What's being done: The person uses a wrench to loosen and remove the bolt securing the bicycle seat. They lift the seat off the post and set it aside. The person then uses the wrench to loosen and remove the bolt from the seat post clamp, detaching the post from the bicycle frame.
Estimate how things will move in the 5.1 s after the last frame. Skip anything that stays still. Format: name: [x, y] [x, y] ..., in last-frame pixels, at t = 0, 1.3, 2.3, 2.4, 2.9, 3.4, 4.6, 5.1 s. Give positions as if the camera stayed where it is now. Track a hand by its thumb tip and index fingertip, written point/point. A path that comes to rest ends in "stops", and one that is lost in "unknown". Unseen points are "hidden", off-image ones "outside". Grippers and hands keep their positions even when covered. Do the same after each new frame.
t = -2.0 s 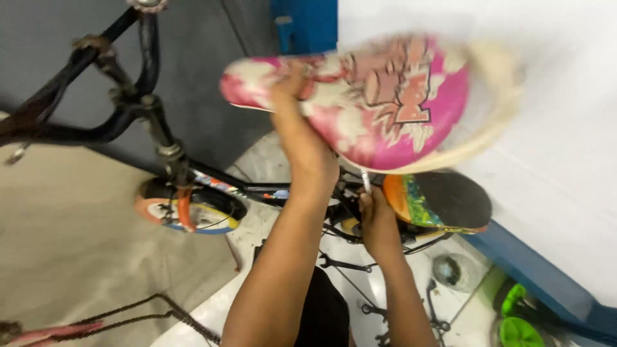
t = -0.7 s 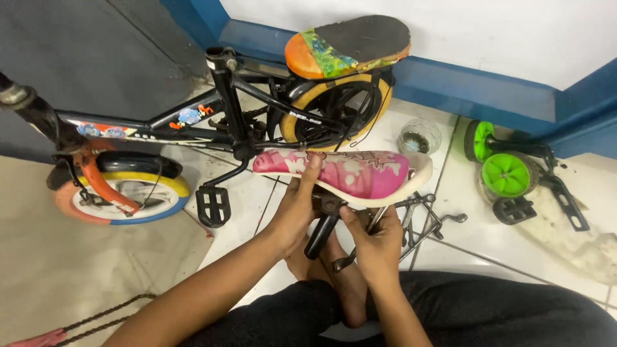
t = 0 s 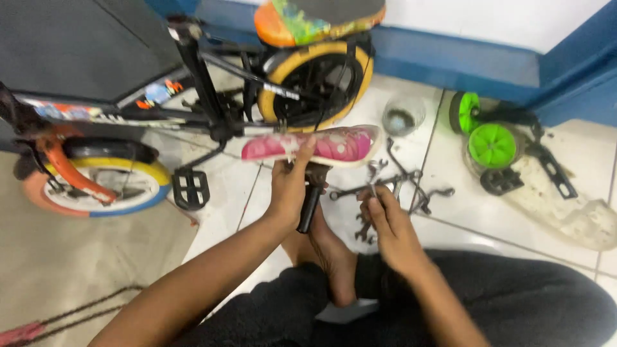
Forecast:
pink bicycle seat with black post: [313, 148] [325, 169] [334, 141] [337, 143] [330, 138] [320, 136] [314, 133] [326, 150]
silver offset ring wrench: [380, 207] [368, 213] [382, 201] [387, 200] [371, 203] [367, 198] [350, 204] [381, 209]
left hand: [309, 139]/[302, 151] [323, 158]/[311, 164] [329, 137]/[319, 139] [326, 140]/[318, 142] [326, 134]/[316, 139] [318, 135]/[311, 142] [309, 139]/[292, 134] [331, 144]/[298, 147]
right hand: [374, 198]/[360, 198] [355, 203]/[357, 229] [369, 189]/[367, 213] [371, 188]/[369, 212] [360, 189]/[360, 218] [358, 184]/[349, 200] [344, 186]/[336, 211] [382, 193]/[370, 220]

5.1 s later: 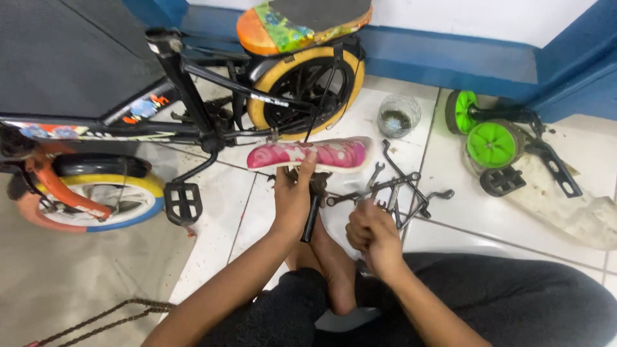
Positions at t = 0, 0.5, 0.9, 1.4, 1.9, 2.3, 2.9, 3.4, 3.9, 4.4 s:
pink bicycle seat with black post: [310, 155] [312, 163] [326, 164] [349, 159] [363, 165] [381, 158] [465, 142] [479, 151] [477, 145] [472, 141]
silver offset ring wrench: [368, 214] [363, 212] [362, 211] [412, 203] [407, 200] [445, 183] [497, 192] [493, 204] [486, 196] [476, 188]
left hand: [313, 150]/[284, 153] [313, 156]/[294, 162] [333, 162]/[312, 167] [353, 155]/[331, 164] [352, 160]/[340, 159] [373, 147]/[368, 150] [466, 128]/[443, 140] [484, 127]/[454, 136] [485, 136]/[458, 137] [466, 128]/[429, 136]
right hand: [369, 197]/[357, 226] [353, 200]/[348, 226] [357, 202]/[354, 228] [409, 195]/[398, 212] [412, 192]/[397, 208] [441, 170]/[434, 180] [499, 174]/[501, 176] [497, 189]/[508, 199] [491, 179]/[496, 192] [469, 168]/[478, 184]

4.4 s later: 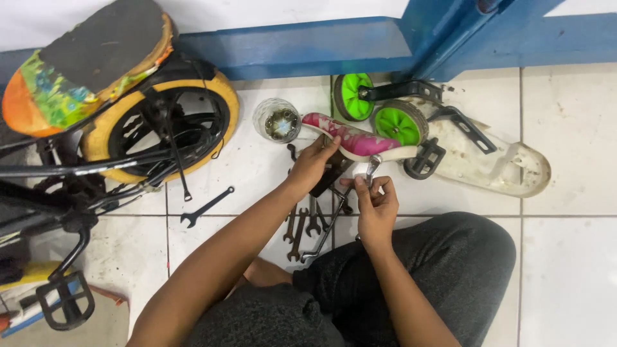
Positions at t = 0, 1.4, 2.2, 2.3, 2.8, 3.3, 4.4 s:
silver offset ring wrench: [367, 195] [242, 227] [236, 235] [236, 234] [239, 219] [122, 234] [1, 182]
left hand: [343, 132]/[323, 136] [154, 266]/[169, 248] [139, 232]/[148, 222] [119, 230]/[124, 218] [113, 231]/[120, 223] outside outside
right hand: [357, 174]/[369, 190] [230, 227]/[228, 213] [225, 227]/[214, 216] [225, 226]/[214, 216] [228, 217]/[221, 206] [115, 239]/[105, 223] outside

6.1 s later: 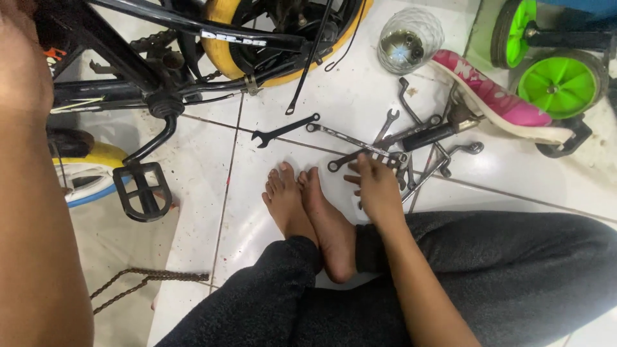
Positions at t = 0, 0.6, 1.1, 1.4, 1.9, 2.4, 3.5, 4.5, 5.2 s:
silver offset ring wrench: [355, 142] [352, 133] [343, 130] [298, 138] [148, 11] outside [89, 46] [112, 35] outside
right hand: [358, 150]/[354, 156] [341, 131]/[341, 115] [330, 128]/[330, 116] [281, 133]/[277, 98] outside outside [81, 4]/[85, 59] outside/[99, 52] outside

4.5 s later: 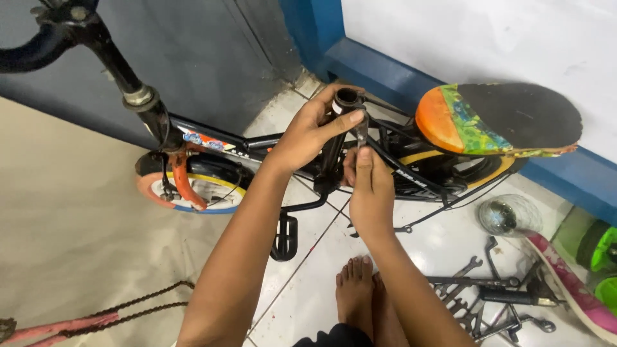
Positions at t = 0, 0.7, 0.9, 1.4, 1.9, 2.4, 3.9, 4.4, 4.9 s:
silver offset ring wrench: [361, 164] [463, 103] [457, 114] [438, 147] [349, 170] [387, 176] [340, 160] [444, 156] [376, 168]
right hand: [368, 146]/[345, 167] [394, 115]/[395, 116] [393, 120]/[396, 121] [388, 130]/[398, 146] [358, 149]/[342, 172] [382, 156]/[375, 150] [355, 146]/[332, 172] [382, 143]/[404, 156] [379, 151]/[364, 181]

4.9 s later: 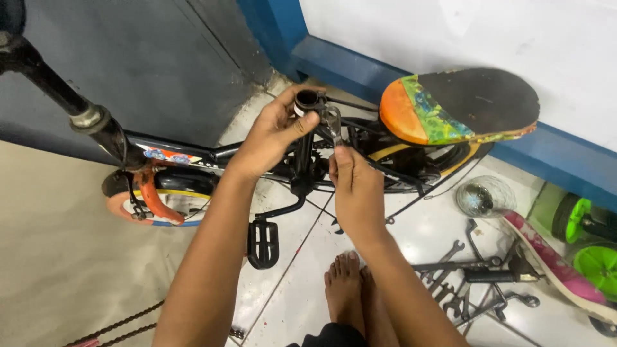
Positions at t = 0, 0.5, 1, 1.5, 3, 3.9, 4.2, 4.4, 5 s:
silver offset ring wrench: [342, 164] [316, 162] [343, 158] [352, 156] [321, 165] [388, 153] [379, 173] [343, 173] [317, 163]
left hand: [320, 110]/[324, 84] [318, 104]/[323, 83] [315, 104]/[319, 81] [317, 103]/[323, 80] [315, 115]/[322, 91] [318, 123]/[321, 96] [315, 113]/[322, 93] [320, 115]/[323, 95] [321, 121]/[320, 92]
right hand: [342, 146]/[332, 177] [327, 147]/[308, 172] [340, 137]/[327, 168] [339, 138]/[337, 173] [329, 156]/[313, 174] [358, 142]/[378, 154] [382, 171]/[366, 195] [351, 171]/[338, 197] [327, 156]/[310, 177]

